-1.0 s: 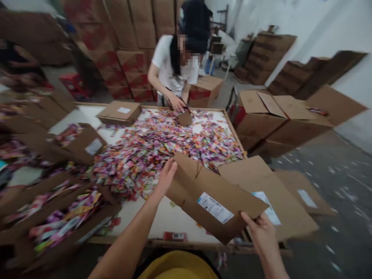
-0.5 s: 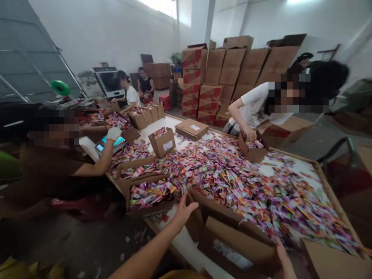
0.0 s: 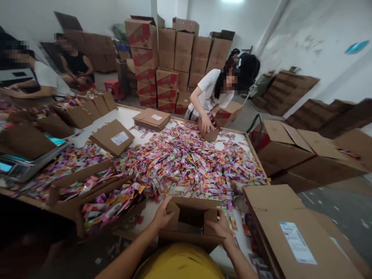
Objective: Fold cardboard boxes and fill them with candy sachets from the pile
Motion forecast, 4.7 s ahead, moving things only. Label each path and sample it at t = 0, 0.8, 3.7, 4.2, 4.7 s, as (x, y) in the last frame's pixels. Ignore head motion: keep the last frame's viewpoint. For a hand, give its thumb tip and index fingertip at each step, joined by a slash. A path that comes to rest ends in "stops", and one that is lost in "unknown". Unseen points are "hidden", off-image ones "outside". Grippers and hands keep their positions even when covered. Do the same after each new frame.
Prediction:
brown cardboard box with shipping label: (191, 223) (191, 227) hidden (187, 198) (126, 214)
handful of candy sachets: hidden hidden (189, 176) (191, 177) (195, 182)
left hand: (173, 214)/(174, 199) (185, 220)/(185, 211) (196, 194)/(196, 198) (185, 184)/(182, 170) (199, 188)/(197, 185)
right hand: (207, 218)/(211, 207) (210, 224)/(207, 220) unknown

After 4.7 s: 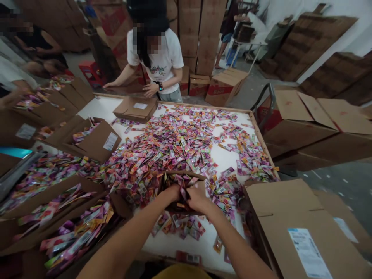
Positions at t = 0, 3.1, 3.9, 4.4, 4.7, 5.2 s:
brown cardboard box with shipping label: (301, 232) (342, 274) (194, 234) (190, 243) stops
left hand: (188, 196)/(186, 191) (207, 213)/(205, 209) (163, 224)/(147, 198) (149, 228)/(142, 208) (150, 250)/(148, 214) (163, 242)/(168, 223)
right hand: (190, 197)/(189, 194) outside (228, 241)/(228, 239) (221, 252)/(225, 259) (224, 248)/(233, 266) (208, 250)/(215, 221)

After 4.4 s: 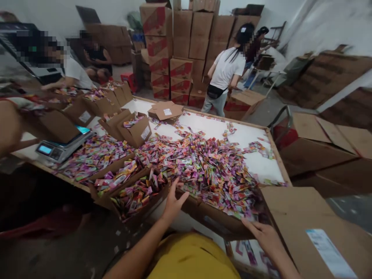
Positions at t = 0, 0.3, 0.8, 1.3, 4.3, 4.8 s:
brown cardboard box with shipping label: (212, 217) (213, 220) (211, 225) (211, 223) (195, 193) (198, 198)
handful of candy sachets: hidden hidden hidden hidden (203, 150) (215, 157)
left hand: (186, 192)/(179, 179) (186, 207)/(183, 184) (189, 213)/(194, 200) (196, 220)/(202, 214) (180, 192)/(181, 186) unknown
right hand: (242, 220)/(244, 231) (245, 219)/(251, 237) (228, 224)/(235, 205) (228, 230)/(227, 223) (196, 157)/(208, 155) (214, 160)/(217, 152)

